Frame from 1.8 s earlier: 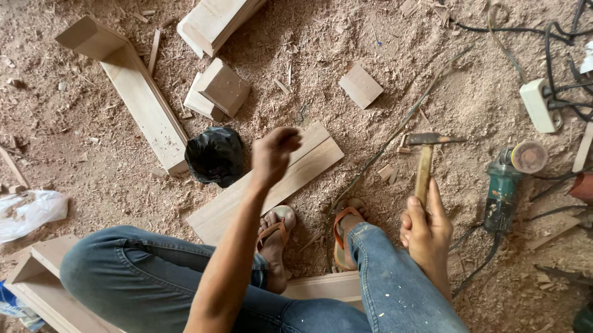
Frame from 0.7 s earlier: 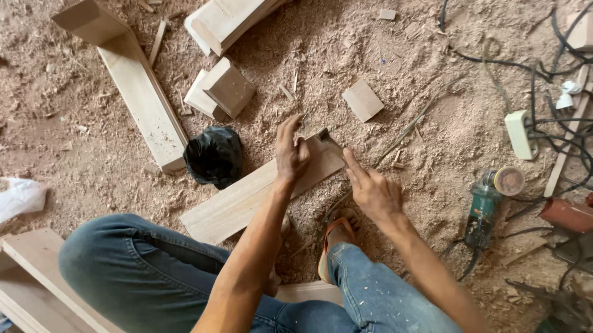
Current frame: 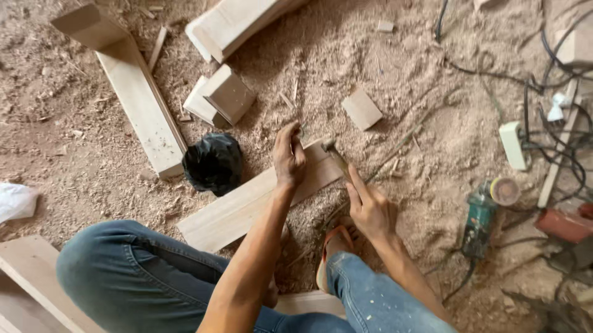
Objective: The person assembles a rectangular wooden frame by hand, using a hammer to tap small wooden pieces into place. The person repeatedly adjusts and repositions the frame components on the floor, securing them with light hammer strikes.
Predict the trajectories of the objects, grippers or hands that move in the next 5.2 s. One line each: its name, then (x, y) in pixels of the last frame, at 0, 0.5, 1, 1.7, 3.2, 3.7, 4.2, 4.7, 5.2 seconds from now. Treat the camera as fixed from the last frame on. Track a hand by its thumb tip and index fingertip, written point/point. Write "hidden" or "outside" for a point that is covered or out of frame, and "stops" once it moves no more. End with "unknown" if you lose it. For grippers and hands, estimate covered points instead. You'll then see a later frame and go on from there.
wooden-handled hammer: (340, 162) (339, 152) (345, 153) (391, 165) (354, 167) (360, 179) (399, 179) (414, 182) (458, 196)
rectangular wooden frame: (259, 197) (259, 197) (259, 197) (259, 197) (259, 197) (259, 197) (257, 167) (274, 156) (326, 121)
left hand: (296, 132)/(299, 116) (307, 110)/(305, 111) (301, 97)/(302, 100) (341, 158)/(339, 153) (321, 165)/(320, 136) (331, 160)/(321, 133) (269, 161)/(280, 124) (282, 163)/(293, 109) (323, 144)/(310, 105)
right hand: (349, 182)/(356, 160) (342, 179)/(352, 156) (349, 177)/(356, 157) (388, 194)/(399, 172) (372, 200)/(374, 178) (369, 202)/(374, 184) (391, 203)/(403, 188) (403, 205)/(414, 192) (436, 222)/(432, 210)

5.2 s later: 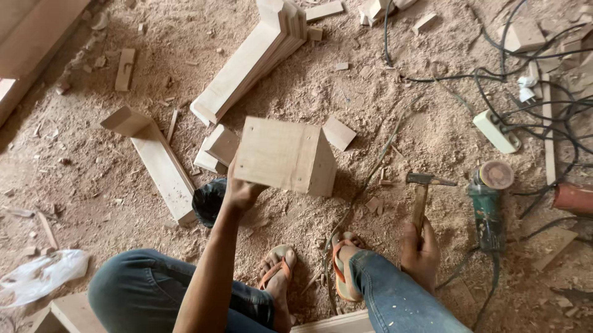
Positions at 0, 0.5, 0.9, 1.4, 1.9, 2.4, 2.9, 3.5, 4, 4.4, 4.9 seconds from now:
wooden-handled hammer: (420, 202) (421, 220) (349, 231) (315, 227) (428, 316) (346, 212) (352, 186) (358, 197) (530, 320) (487, 184) (450, 171)
rectangular wooden frame: (283, 159) (301, 167) (298, 176) (294, 178) (295, 176) (300, 176) (305, 177) (308, 168) (288, 160) (340, 145) (320, 162)
left hand: (277, 174)/(266, 149) (284, 176)/(284, 136) (291, 131)/(291, 130) (288, 139)/(287, 129) (289, 134)/(290, 126) (297, 133)/(295, 130) (298, 138)/(297, 134) (301, 114)/(300, 114) (257, 161)/(235, 121) (308, 158)/(297, 122) (302, 176)/(288, 128)
right hand: (407, 230)/(405, 222) (411, 247)/(422, 220) (364, 266)/(364, 232) (345, 267)/(336, 236) (378, 302)/(369, 295) (355, 247)/(360, 228) (370, 227)/(370, 195) (342, 231)/(363, 200) outside/(551, 282) (454, 225)/(501, 174) (430, 195)/(457, 168)

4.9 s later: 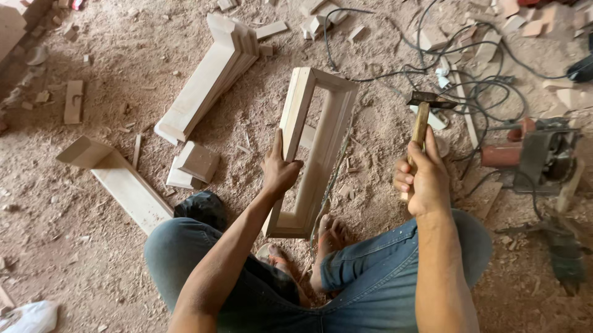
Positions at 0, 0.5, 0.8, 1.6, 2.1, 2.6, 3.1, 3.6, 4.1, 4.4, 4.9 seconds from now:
wooden-handled hammer: (421, 125) (415, 121) (408, 118) (409, 118) (402, 119) (405, 117) (406, 112) (441, 100) (356, 133) (323, 146) (301, 143)
rectangular wooden frame: (309, 153) (309, 153) (301, 149) (288, 137) (294, 122) (253, 142) (250, 148) (307, 151) (316, 159) (307, 157) (311, 163)
left hand: (296, 169)/(275, 128) (302, 168)/(272, 130) (299, 167)/(270, 131) (291, 158)/(272, 136) (278, 159)/(245, 128) (252, 147)/(266, 180) (264, 176)/(264, 208) (280, 162)/(270, 147) (296, 182)/(271, 158) (298, 180)/(263, 135) (304, 183)/(270, 137)
right hand: (412, 146)/(424, 124) (408, 142)/(414, 114) (404, 139)/(409, 111) (405, 137)/(407, 109) (399, 139)/(399, 111) (400, 143)/(404, 116) (400, 152)/(407, 118) (424, 134)/(437, 102) (361, 163)/(365, 132) (335, 173)/(335, 143) (329, 171)/(311, 140)

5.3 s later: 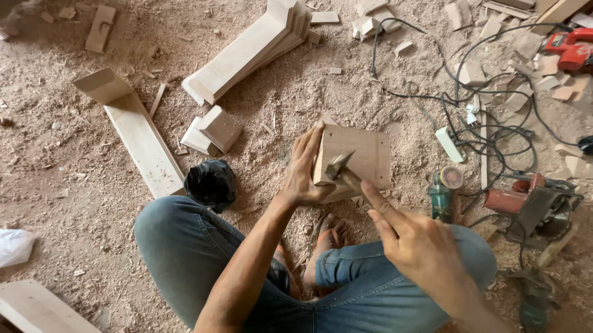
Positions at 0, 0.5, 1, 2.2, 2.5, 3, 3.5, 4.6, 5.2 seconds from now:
wooden-handled hammer: (352, 180) (444, 131) (453, 147) (437, 145) (439, 143) (528, 136) (393, 170) (369, 162) (363, 159)
rectangular wooden frame: (350, 163) (325, 137) (262, 115) (266, 133) (275, 146) (284, 189) (287, 196) (282, 208) (278, 210)
left hand: (333, 182)/(315, 129) (306, 172)/(289, 138) (267, 151)/(267, 131) (271, 149)/(276, 152) (283, 162)/(286, 164) (289, 194)/(295, 194) (316, 166)/(311, 163) (304, 184)/(299, 180) (298, 169)/(301, 171)
right hand: (373, 218)/(371, 181) (418, 155)/(412, 156) (431, 161)/(430, 175) (417, 162)/(419, 172) (422, 158)/(422, 170) (523, 152)/(497, 151) (397, 182)/(391, 179) (376, 175)/(373, 169) (369, 172)/(369, 165)

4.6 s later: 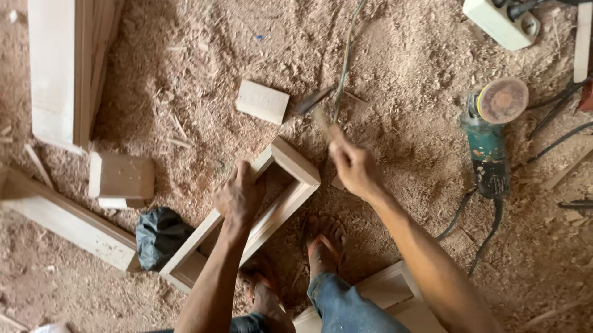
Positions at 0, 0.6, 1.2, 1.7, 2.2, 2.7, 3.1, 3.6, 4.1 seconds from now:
wooden-handled hammer: (323, 122) (312, 121) (315, 133) (301, 155) (345, 164) (350, 172) (345, 187) (353, 190) (350, 185)
rectangular wooden frame: (243, 215) (246, 206) (251, 211) (253, 219) (242, 220) (236, 241) (228, 234) stops
left hand: (254, 175)/(246, 171) (237, 159)/(244, 156) (243, 161)/(249, 159) (248, 166)/(252, 167) (213, 215)/(220, 195) (255, 266)/(221, 237) (174, 256)/(181, 260) (159, 236)/(163, 239) (148, 248)/(148, 241)
right hand: (336, 149)/(334, 129) (325, 146)/(327, 123) (321, 159)/(320, 136) (308, 174)/(305, 154) (349, 191)/(355, 164) (358, 198)/(363, 173) (352, 213)/(359, 188) (357, 216)/(364, 191) (354, 212)/(362, 187)

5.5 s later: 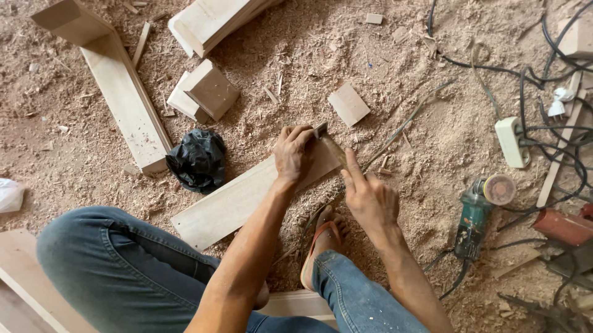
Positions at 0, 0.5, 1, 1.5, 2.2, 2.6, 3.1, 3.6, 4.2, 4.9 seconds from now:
wooden-handled hammer: (335, 149) (350, 137) (394, 195) (325, 151) (325, 148) (332, 151) (390, 172) (378, 191) (364, 174) (375, 174)
small metal nail: hidden hidden hidden hidden hidden hidden (326, 167) (332, 159) (339, 151) (344, 161)
left hand: (312, 139)/(315, 130) (304, 145)/(304, 115) (295, 141)/(294, 110) (293, 141)/(291, 112) (192, 166)/(191, 168) (178, 166)/(164, 161) (320, 172)/(320, 159) (340, 159)/(339, 156) (344, 164)/(340, 154) (323, 162)/(317, 136)
right hand: (343, 174)/(351, 150) (355, 170)/(357, 150) (344, 175)/(347, 155) (335, 176)/(337, 151) (334, 178)/(338, 151) (338, 178)/(345, 152) (385, 197)/(393, 178) (378, 212)/(386, 195) (367, 205)/(380, 185) (374, 199)/(381, 179)

